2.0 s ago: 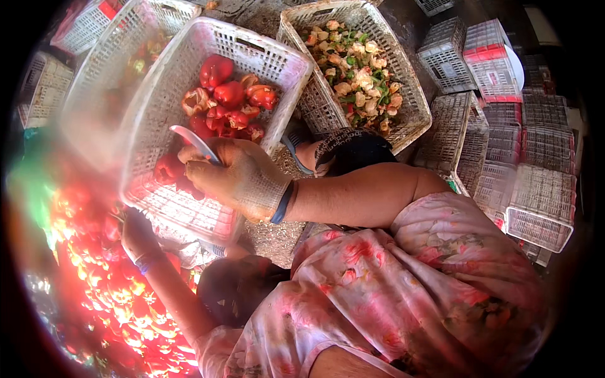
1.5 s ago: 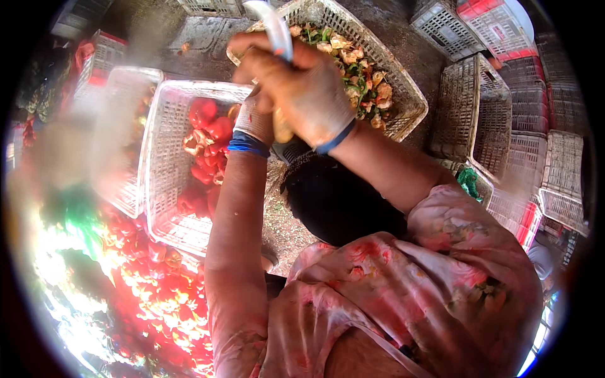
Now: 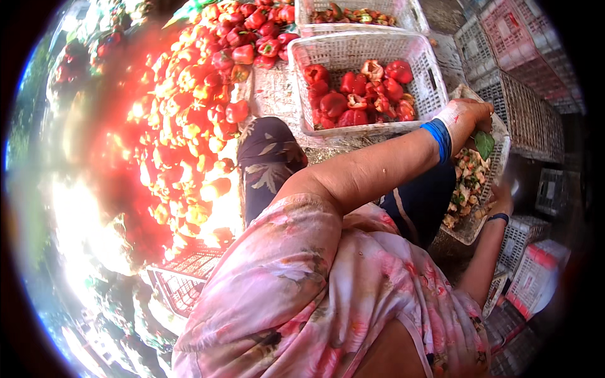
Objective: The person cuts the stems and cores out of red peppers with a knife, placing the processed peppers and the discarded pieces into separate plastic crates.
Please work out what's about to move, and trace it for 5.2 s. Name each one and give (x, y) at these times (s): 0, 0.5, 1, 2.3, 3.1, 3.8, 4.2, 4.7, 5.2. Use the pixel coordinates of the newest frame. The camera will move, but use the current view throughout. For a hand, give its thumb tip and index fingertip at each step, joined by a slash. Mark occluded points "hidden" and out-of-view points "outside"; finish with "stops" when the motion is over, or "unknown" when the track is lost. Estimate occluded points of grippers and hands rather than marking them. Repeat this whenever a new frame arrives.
curved knife with wooden handle: hidden (392, 109) (315, 78) (445, 90) (337, 66) (371, 67) (379, 81) (374, 90) (366, 62)
large red pepper with green stem: hidden hidden hidden (241, 64) (317, 27) (344, 54) (347, 60) (359, 50) (353, 60)
green pepper scrap: (483, 144) (211, 105) (238, 101) hidden hidden hidden hidden hidden hidden
left hand: (484, 107)/(484, 118) (199, 94)/(206, 92) (214, 92)/(229, 90) (243, 63)/(234, 53) (334, 39)/(286, 14) (338, 46)/(340, 42) (332, 53)/(347, 45) (348, 53)/(347, 41) (350, 46)/(344, 55)
right hand: (500, 177)/(497, 177) (386, 84)/(380, 90) (297, 74)/(306, 72) (438, 69)/(437, 74) (328, 68)/(332, 56) (348, 61)/(350, 50) (366, 67)/(352, 63) (382, 52)/(363, 58) (358, 74)/(366, 64)

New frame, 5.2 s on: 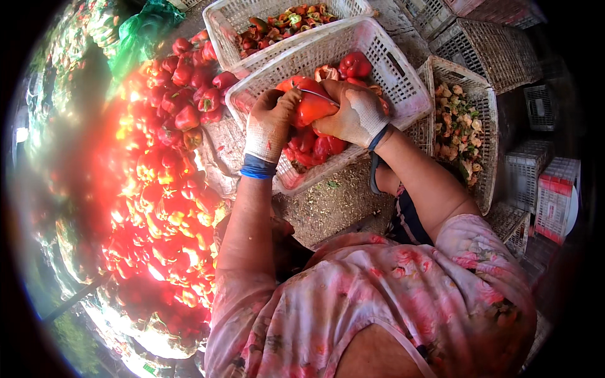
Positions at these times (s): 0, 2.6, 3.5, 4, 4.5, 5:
curved knife with wooden handle: (321, 97) (320, 126) (306, 135) (347, 74) (345, 112) (321, 124)
small spoiled pepper piece: hidden (229, 192) (281, 95) hidden hidden hidden
left hand: (295, 89)/(293, 96) (223, 190)/(225, 190) (250, 39)/(268, 45) (255, 26)/(277, 31) (213, 197)/(212, 203) (218, 190)/(218, 190)
right hand: (318, 119)/(323, 98) (300, 116)/(306, 115) (294, 127)/(290, 141) (354, 56)/(346, 59) (334, 86)/(321, 89) (306, 99)/(300, 104)

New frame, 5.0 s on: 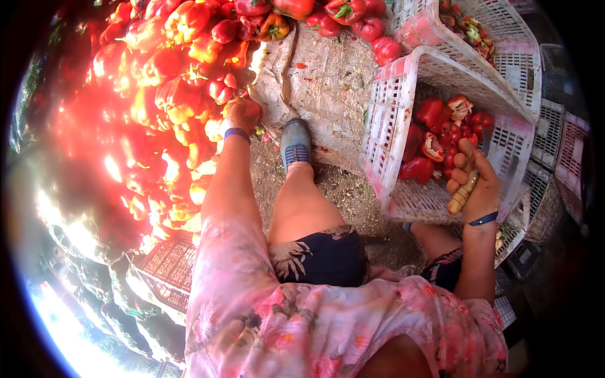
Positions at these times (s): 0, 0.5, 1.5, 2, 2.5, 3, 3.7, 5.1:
curved knife with wooden handle: (468, 184) (441, 163) (499, 185) (528, 194) (508, 246) (495, 214) (519, 85) (550, 146)
dark brownish-red pepper: (246, 111) (339, 78) (517, 139) (519, 183) (532, 196) (530, 145) (508, 73) (527, 72)
left hand: (247, 105)/(244, 103) (352, 98)/(313, 56) (515, 154)/(506, 106) (522, 187)/(519, 144) (527, 227)/(528, 156) (538, 181)/(536, 125) (510, 60)/(502, 53) (533, 76)/(518, 48)
right hand: (479, 153)/(463, 141) (433, 176)/(451, 138) (491, 199)/(509, 173) (495, 213)/(536, 159) (535, 241)/(531, 171) (534, 178)/(503, 147) (518, 105)/(537, 67) (542, 140)/(541, 135)

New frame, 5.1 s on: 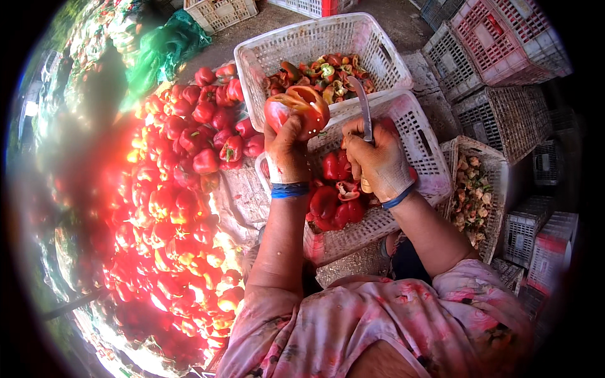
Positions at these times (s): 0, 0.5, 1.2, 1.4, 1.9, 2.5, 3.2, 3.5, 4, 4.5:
curved knife with wooden handle: (366, 128) (352, 171) (371, 176) (378, 197) (390, 183) (385, 185) (399, 153) (342, 170) (331, 185) (366, 197)
dark brownish-red pepper: (298, 112) (320, 181) (337, 214) (366, 163) (370, 183) (366, 191) (390, 184) hidden hidden hidden
pale pepper core with stem: hidden hidden (353, 206) (370, 163) (375, 166) (361, 174) (337, 213) (295, 198) (284, 203) hidden
red pepper piece with stem: hidden hidden hidden hidden hidden hidden hidden (335, 193) (330, 199) (346, 201)
left hand: (291, 117)/(286, 99) (290, 173)/(315, 163) (322, 214)/(322, 196) (324, 195)/(319, 178) (369, 206)/(364, 173) (368, 213)/(364, 197) (323, 216)/(341, 198) (277, 186)/(290, 181) (273, 189)/(277, 178) (361, 219)/(352, 182)
right hand: (348, 138)/(346, 135) (324, 192)/(327, 158) (350, 183)/(349, 177) (378, 152)/(366, 163) (375, 164)/(370, 171) (366, 181)/(367, 188) (397, 174)/(402, 164) (345, 192)/(348, 175) (332, 203)/(332, 202) (358, 212)/(357, 213)

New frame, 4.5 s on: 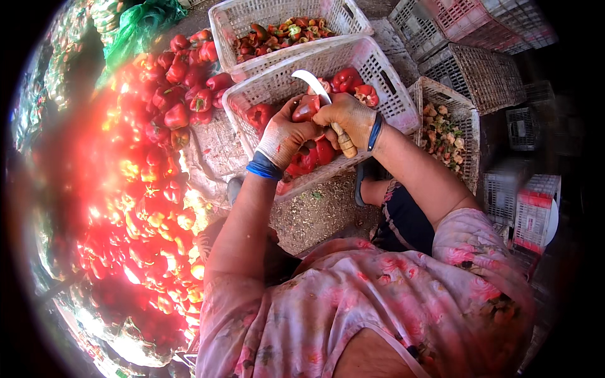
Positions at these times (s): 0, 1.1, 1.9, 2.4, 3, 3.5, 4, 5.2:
curved knife with wooden handle: (326, 106) (311, 92) (318, 94) (377, 87) (456, 132) (378, 167) (332, 148) hidden
orange-red pepper with long stem: hidden (198, 269) (198, 269) (198, 269) (198, 269) (208, 263) (201, 263) (157, 156)
red pepper piece with stem: (306, 109) (302, 106) (287, 90) hidden hidden hidden hidden hidden
left hand: (324, 130)/(314, 102) (314, 119)/(308, 103) (292, 93)/(301, 89) (300, 82)/(309, 93) (241, 124)/(265, 133) (201, 259)/(207, 268) (195, 267)/(196, 260) (218, 119)/(178, 117)
right hand: (319, 120)/(320, 125) (300, 128)/(298, 110) (313, 93)/(300, 99) (367, 88)/(360, 85) (471, 125)/(466, 124) (361, 136)/(365, 139) (307, 120)/(316, 123) (277, 144)/(262, 120)

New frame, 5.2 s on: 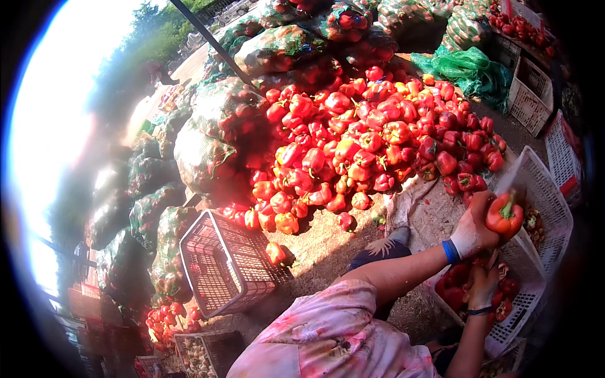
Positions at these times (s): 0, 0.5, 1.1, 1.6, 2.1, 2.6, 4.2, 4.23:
curved knife with wooden handle: hidden hidden hidden (515, 269) (512, 273) (516, 282) (507, 279) (508, 276)
orange-red pepper with long stem: (505, 215) (503, 220) (494, 252) (510, 265) (514, 264) (517, 276) (519, 270) (519, 271)
left hand: (504, 230)/(496, 197) (499, 227)/(497, 202) (493, 256)/(500, 238) (500, 249)/(505, 250) (496, 266)/(502, 243) (496, 280)/(507, 259) (496, 274)/(516, 246) (497, 275)/(515, 248)
right hand: (478, 269)/(489, 249) (510, 260)/(513, 247) (496, 262)/(504, 247) (495, 275)/(502, 255) (498, 266)/(502, 261) (502, 284)/(503, 268) (514, 258)/(508, 257) (514, 259)/(507, 259)

